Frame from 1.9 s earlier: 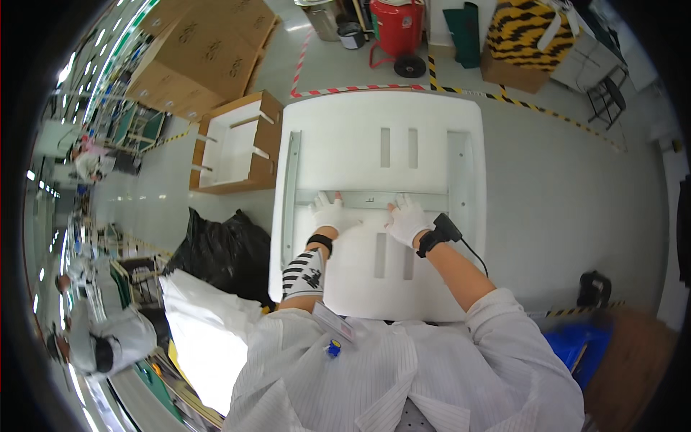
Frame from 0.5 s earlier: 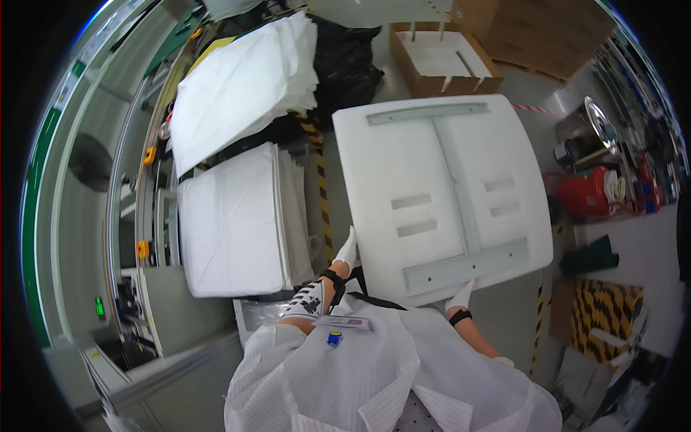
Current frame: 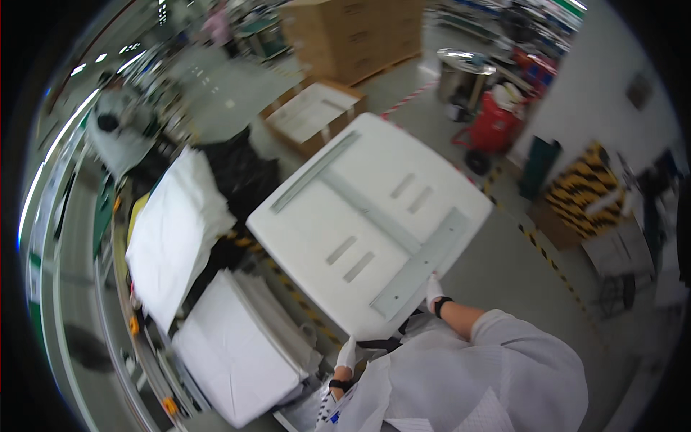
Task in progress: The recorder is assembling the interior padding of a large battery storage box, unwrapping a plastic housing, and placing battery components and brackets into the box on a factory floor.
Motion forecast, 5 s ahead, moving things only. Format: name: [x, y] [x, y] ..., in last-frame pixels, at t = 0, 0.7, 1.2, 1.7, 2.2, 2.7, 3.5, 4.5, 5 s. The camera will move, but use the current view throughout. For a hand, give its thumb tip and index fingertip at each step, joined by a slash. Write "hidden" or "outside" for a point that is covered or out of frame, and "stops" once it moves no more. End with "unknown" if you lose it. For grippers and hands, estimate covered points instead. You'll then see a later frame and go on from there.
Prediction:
white foam tray with H-shaped metal bracket: [369, 218] [373, 198] stops
black and white hazard label: [326, 406] [405, 319] [479, 225] [524, 176] [561, 149] [571, 147] [580, 132] [582, 174] [576, 226]
small dark part in clear wrap: hidden hidden hidden hidden hidden hidden [612, 140] [579, 137] [558, 168]
small dark part in clear wrap: hidden hidden hidden hidden hidden hidden hidden [577, 138] [558, 168]
small dark part in clear wrap: hidden hidden hidden hidden hidden hidden hidden [576, 138] [557, 169]
left hand: [353, 336]/[361, 336] [476, 280]/[468, 277] [535, 210]/[524, 209] [563, 173]/[552, 173] [595, 155]/[589, 155] [610, 160]/[605, 160] [607, 142]/[615, 150] [576, 133]/[577, 131] [556, 162]/[553, 158]
right hand: [433, 272]/[420, 274] [520, 268]/[521, 267] [631, 169]/[631, 169] [626, 164]/[628, 165] [614, 168]/[614, 165] [617, 167]/[617, 162] [616, 134]/[617, 132] [616, 167]/[611, 164] [617, 163]/[615, 162]

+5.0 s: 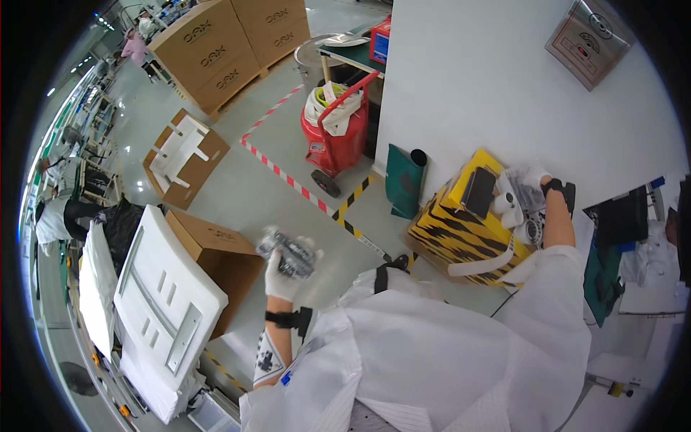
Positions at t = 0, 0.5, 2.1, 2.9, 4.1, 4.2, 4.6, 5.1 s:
black and white hazard label: [267, 357] [261, 384] [196, 384] [175, 372] [178, 379] [179, 379] [177, 378] [188, 381]
small dark part in clear wrap: hidden [494, 102] [205, 265] stops
small dark part in clear wrap: [289, 253] [251, 291] [189, 319] [197, 317] [184, 314] [186, 311] stops
small dark part in clear wrap: [286, 255] [245, 297] [184, 321] [172, 305] stops
small dark part in clear wrap: [283, 257] [232, 304] [174, 320] [160, 307] [165, 316] [166, 316] [167, 313] [196, 249]
left hand: [276, 249]/[287, 235] [241, 291]/[251, 279] [189, 319]/[192, 315] [176, 309]/[174, 303] [176, 320]/[173, 314] [177, 320]/[174, 314] [184, 318]/[179, 309] [197, 324]/[182, 313]
right hand: [527, 177]/[526, 173] [478, 106]/[482, 87] [209, 272]/[205, 251] [195, 317]/[196, 317] [189, 324]/[184, 312] [193, 329]/[183, 317] [175, 309]/[179, 298] [209, 235]/[214, 224]

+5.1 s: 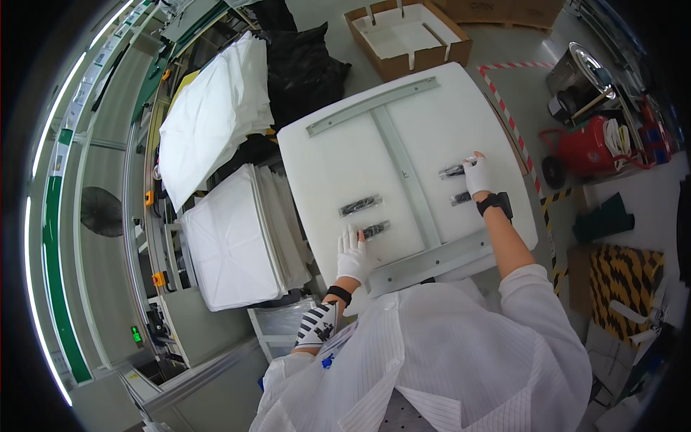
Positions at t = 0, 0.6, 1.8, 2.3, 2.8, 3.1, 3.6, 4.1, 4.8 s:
black and white hazard label: [316, 326] [332, 315] [329, 303] [325, 324] [333, 311] [372, 224] [356, 218] [380, 230] [547, 353]
left hand: [377, 256]/[358, 230] [389, 258]/[363, 230] [372, 251]/[365, 239] [381, 234]/[376, 221] [359, 202]/[363, 199] [337, 210]/[345, 198] [355, 233]/[358, 233] [365, 242]/[370, 238] [506, 315]/[505, 299]
right hand: [466, 159]/[478, 151] [445, 177]/[456, 151] [333, 285]/[322, 269] [347, 307]/[335, 303] [360, 296]/[355, 293] [395, 218]/[389, 203] [400, 200]/[397, 180] [400, 231]/[391, 232] [544, 364]/[546, 360]

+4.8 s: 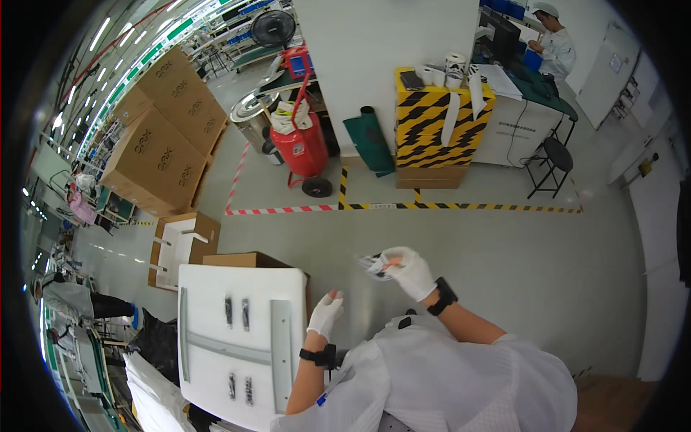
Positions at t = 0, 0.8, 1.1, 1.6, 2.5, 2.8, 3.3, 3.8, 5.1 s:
black and white hazard label: [375, 265] [494, 145] [501, 129] [495, 89] [473, 94] [484, 81] [546, 158] [617, 273] hidden
left hand: [340, 298]/[337, 292] [456, 112]/[449, 105] [469, 94]/[458, 84] [473, 100]/[472, 99] [464, 117]/[462, 121] [459, 130]/[457, 134] [509, 167]/[507, 175] [619, 248]/[611, 262] unknown
right hand: [385, 268]/[387, 263] [505, 154]/[506, 149] [514, 139]/[515, 133] [508, 97]/[509, 95] [476, 94]/[473, 99] [490, 90]/[490, 92] [548, 163]/[547, 170] [618, 278]/[612, 280] unknown

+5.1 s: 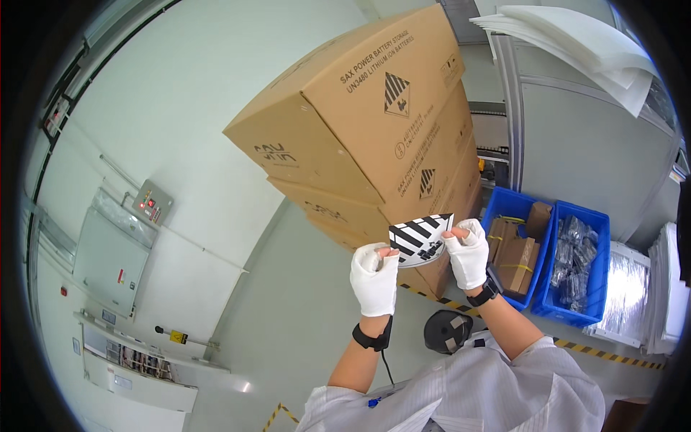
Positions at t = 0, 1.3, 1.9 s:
black and white hazard label: [420, 240] [365, 353] [392, 110]
left hand: [397, 253]/[389, 253] [355, 386]/[350, 383] [379, 99]/[371, 106]
right hand: [444, 234]/[450, 233] [376, 327]/[373, 335] [410, 120]/[407, 126]

